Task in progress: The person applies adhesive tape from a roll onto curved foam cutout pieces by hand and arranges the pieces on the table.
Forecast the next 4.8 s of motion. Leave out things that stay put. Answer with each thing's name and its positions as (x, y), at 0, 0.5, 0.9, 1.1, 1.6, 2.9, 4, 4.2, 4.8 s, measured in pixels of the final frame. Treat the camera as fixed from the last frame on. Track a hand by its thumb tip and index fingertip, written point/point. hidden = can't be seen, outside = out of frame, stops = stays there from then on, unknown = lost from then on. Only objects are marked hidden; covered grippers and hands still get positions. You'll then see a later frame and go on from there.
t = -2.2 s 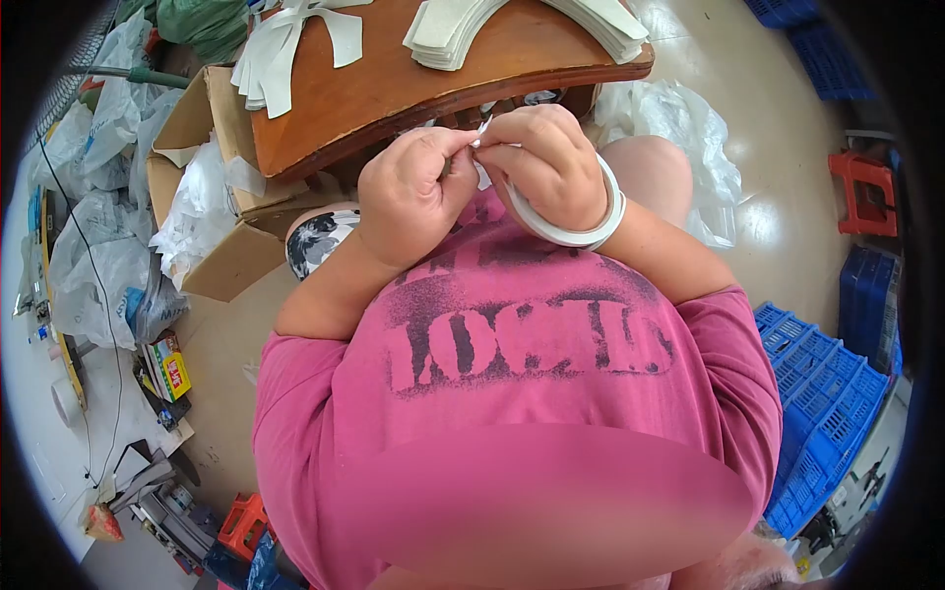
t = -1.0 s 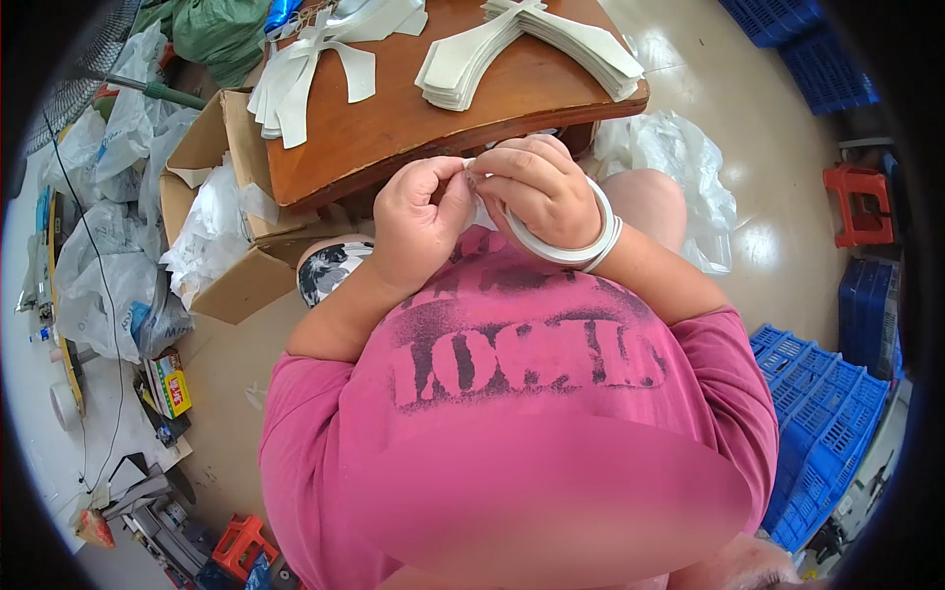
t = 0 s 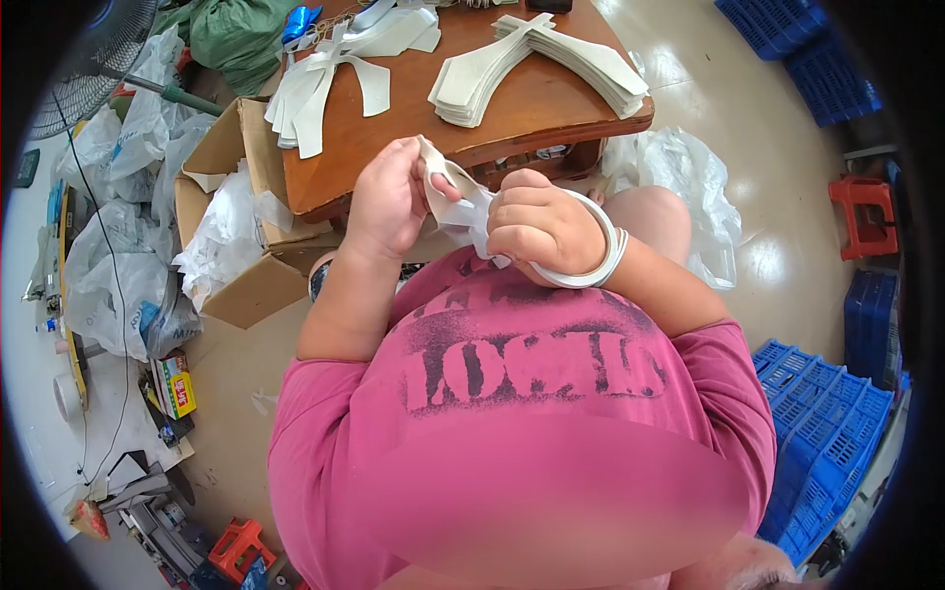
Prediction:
white tape roll: (579, 251) (596, 212) (581, 157) (607, 165) (606, 182) (679, 104) (602, 212) (583, 227) (544, 236)
bunch of translucent backing strips: (475, 229) (528, 211) (520, 210) (526, 206) (562, 222) (613, 145) (528, 183) (499, 179) (460, 204)
cream curved foam cutout: (450, 184) (220, 117) (510, 45) (519, 38) (645, 103) (546, 10) (477, 92) stops
cream curved foam cutout: (335, 56) (335, 56) (335, 56) (335, 56) (335, 56) (335, 56) (332, 57) (328, 54) (331, 101)
left hand: (408, 139)/(429, 144) (217, 125)/(240, 119) (395, 124)/(438, 96) (414, 139)/(456, 89) (450, 152)/(496, 123) (504, 39)/(501, 34) (327, 84)/(307, 77) (322, 70)/(304, 67) (328, 79)/(325, 72)
right hand: (505, 251)/(501, 243) (557, 217)/(560, 212) (545, 166)/(550, 167) (563, 161)/(575, 163) (551, 184)/(559, 190) (630, 66)/(655, 75) (538, 195)/(555, 186) (517, 229)/(523, 215) (481, 263)/(480, 263)

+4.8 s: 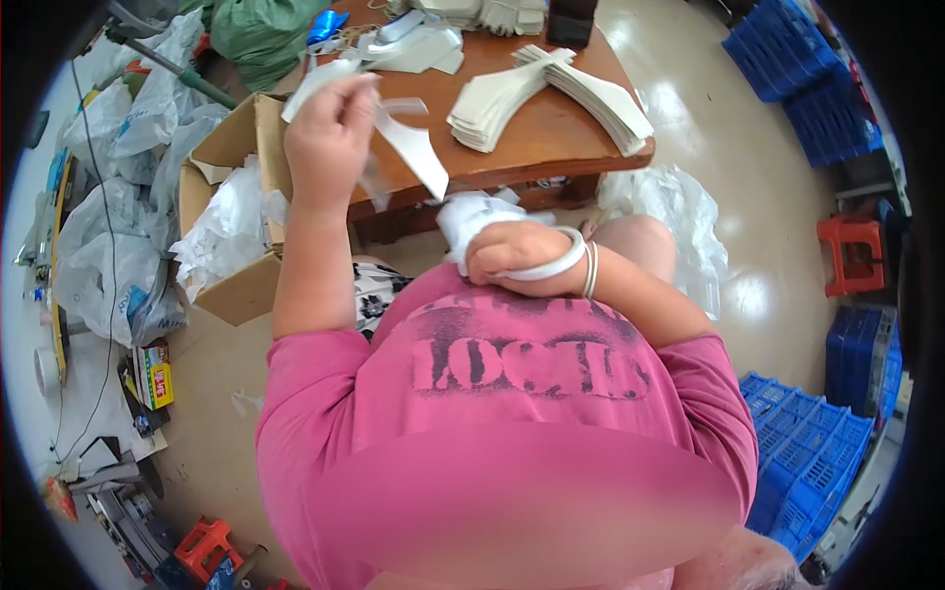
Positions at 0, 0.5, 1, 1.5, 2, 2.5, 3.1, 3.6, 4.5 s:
white tape roll: (549, 260) (585, 260) (596, 282) (589, 272) (578, 263) (577, 281) (575, 276) (578, 270) (580, 265)
bunch of translucent backing strips: (475, 224) (516, 239) (529, 245) (523, 235) (518, 249) (524, 236) (513, 250) (510, 248) (503, 245)
cream curved foam cutout: (369, 111) (513, 215) (527, 224) (518, 231) (513, 221) (519, 218) (507, 216) (508, 215) (475, 204)
left hand: (368, 89)/(365, 82) (501, 214)/(505, 205) (505, 236)/(525, 226) (501, 231)/(511, 222) (503, 226)/(505, 219) (509, 216)/(514, 208) (497, 220)/(500, 212) (499, 213)/(507, 217) (477, 190)/(488, 194)
right hand: (489, 280)/(489, 280) (526, 226)/(525, 219) (537, 226)/(538, 218) (528, 243)/(536, 236) (520, 239)/(525, 222) (529, 241)/(528, 223) (520, 241)/(517, 222) (520, 234)/(516, 218) (519, 235)/(517, 226)

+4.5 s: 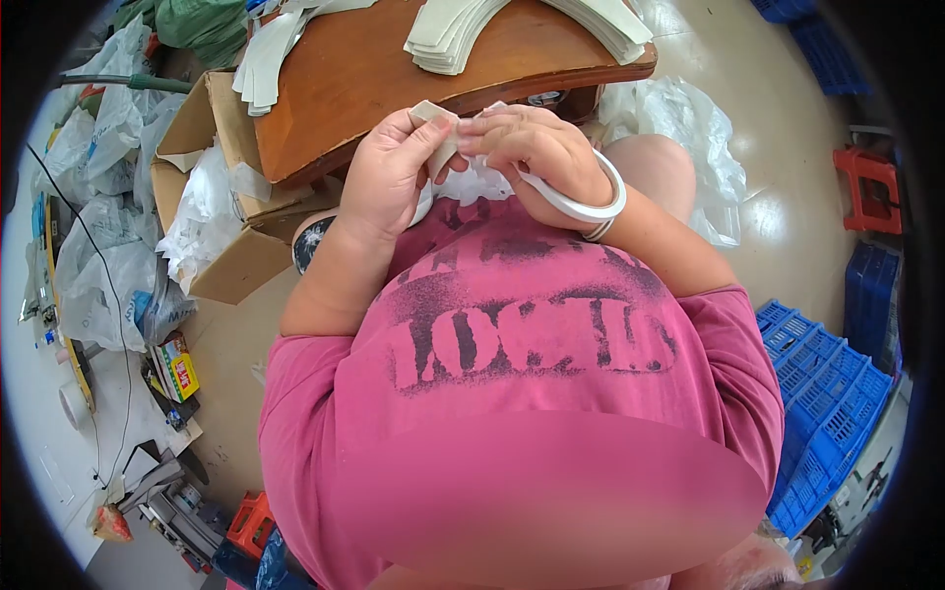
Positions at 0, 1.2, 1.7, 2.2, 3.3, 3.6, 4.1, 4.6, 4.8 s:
white tape roll: (576, 196) (614, 103) (703, 50) (680, 42) (543, 143) (510, 145) (499, 144) stops
bunch of translucent backing strips: (475, 181) (519, 145) (620, 105) (627, 98) (501, 156) (464, 156) (454, 145) stops
cream curved foam cutout: (437, 136) (418, 16) outside outside stops
left hand: (436, 119)/(453, 121) (406, 23)/(448, 2) outside outside (298, 54)/(292, 45) (318, 21)/(310, 15) (304, 23)/(279, 15) (294, 18)/(284, 14) (289, 12)/(279, 9)
right hand: (496, 166)/(489, 156) (565, 122)/(581, 115) (634, 21)/(646, 27) (618, 27)/(644, 26) (507, 175)/(516, 167) (479, 173)/(480, 170) (471, 165)/(470, 165) stops

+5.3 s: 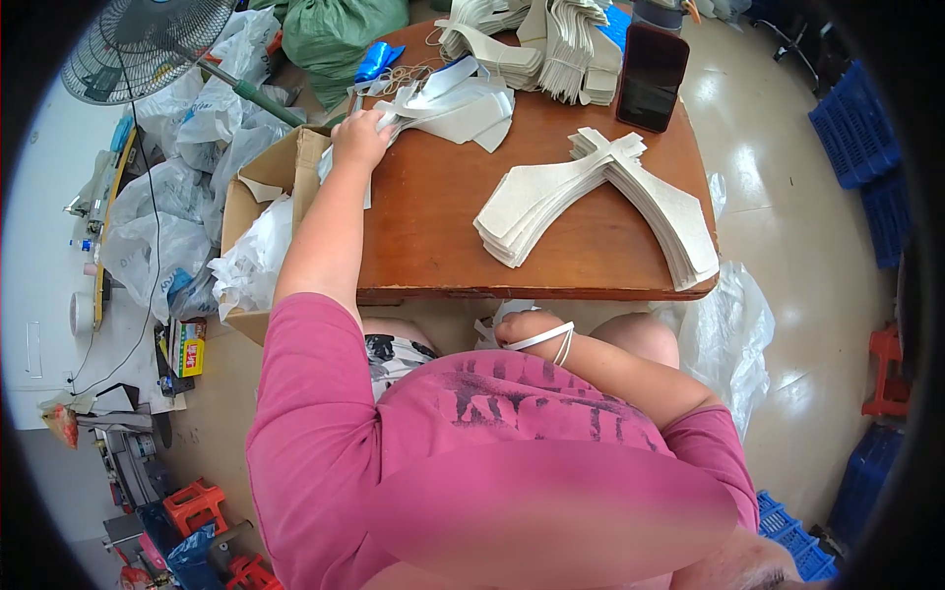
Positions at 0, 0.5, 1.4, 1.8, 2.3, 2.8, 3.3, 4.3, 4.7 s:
small stack of curved foam cutouts: (391, 114) (387, 109) (384, 65) (365, 54) (393, 182) (411, 166) stops
thick stack of curved foam cutouts: hidden hidden hidden hidden (394, 114) (394, 114) (391, 94) (378, 119) (392, 86)
left hand: (390, 126)/(380, 114) (387, 122)/(377, 112) (378, 84)/(362, 69) (349, 80)/(329, 58) (389, 198)/(384, 188) (398, 164)/(389, 155) (387, 100)/(382, 91) (367, 123)/(374, 90) (387, 92)/(389, 81)
right hand: (506, 348)/(506, 343) (510, 356)/(509, 346) (507, 362)/(506, 355) (505, 368)/(504, 360) (513, 358)/(512, 350) (516, 357)/(515, 354) (510, 358)/(516, 351) (519, 352)/(515, 345) (522, 353)/(519, 344)

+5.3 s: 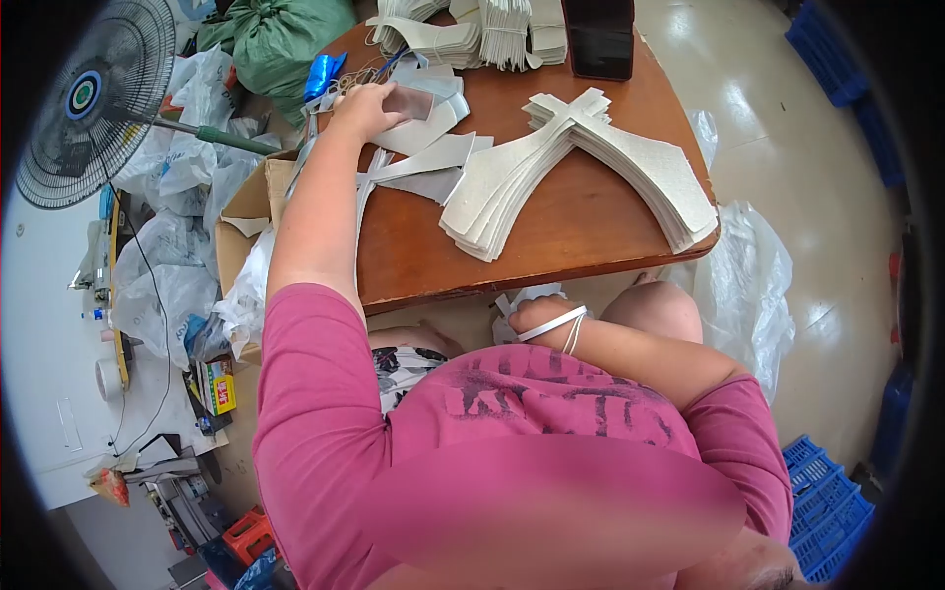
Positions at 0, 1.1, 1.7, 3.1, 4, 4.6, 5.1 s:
bunch of translucent backing strips: (517, 304) (520, 305) (510, 315) (500, 320) (503, 317) (505, 316) (499, 310)
thick stack of curved foam cutouts: (362, 103) (266, 110) (263, 120) (350, 193) (353, 184) stops
left hand: (399, 119)/(394, 85) (242, 89)/(215, 103) (182, 92)/(200, 80) (360, 229)/(342, 209) (325, 254)/(346, 232) (327, 187)/(323, 175) (364, 125)/(348, 100)
right hand: (525, 336)/(524, 329) (524, 336)/(523, 330) (509, 351)/(508, 342) (515, 349)/(514, 342) (520, 344)/(517, 336) (516, 339)/(513, 328) (514, 319)/(520, 312)

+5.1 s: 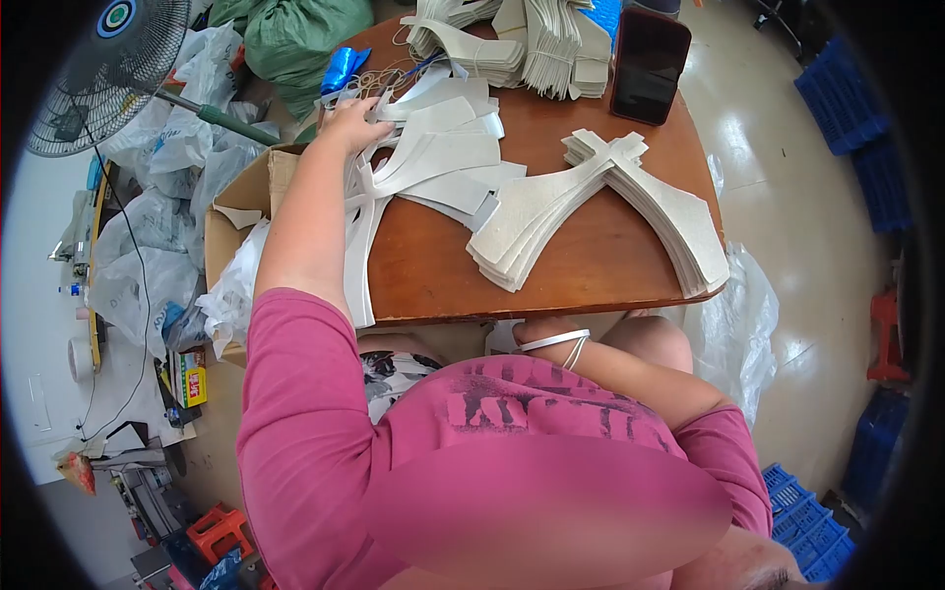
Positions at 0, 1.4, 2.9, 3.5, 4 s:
white tape roll: (555, 339) (548, 358) (558, 347) (552, 344) (553, 354)
bunch of translucent backing strips: (505, 335) (523, 344) (515, 334) (508, 333) (520, 340)
cream curved foam cutout: (378, 112) (320, 146) (383, 196) stops
cream curved foam cutout: hidden hidden (379, 115) (358, 122) (189, 201)
left hand: (385, 129)/(370, 99) (315, 149)/(264, 166) (371, 126)/(366, 105) (346, 119)/(346, 111) (164, 232)/(166, 218)
right hand: (520, 345)/(525, 339) (521, 380)/(520, 367) (524, 363)/(527, 352) (519, 358)/(523, 349) (524, 377)/(525, 365)

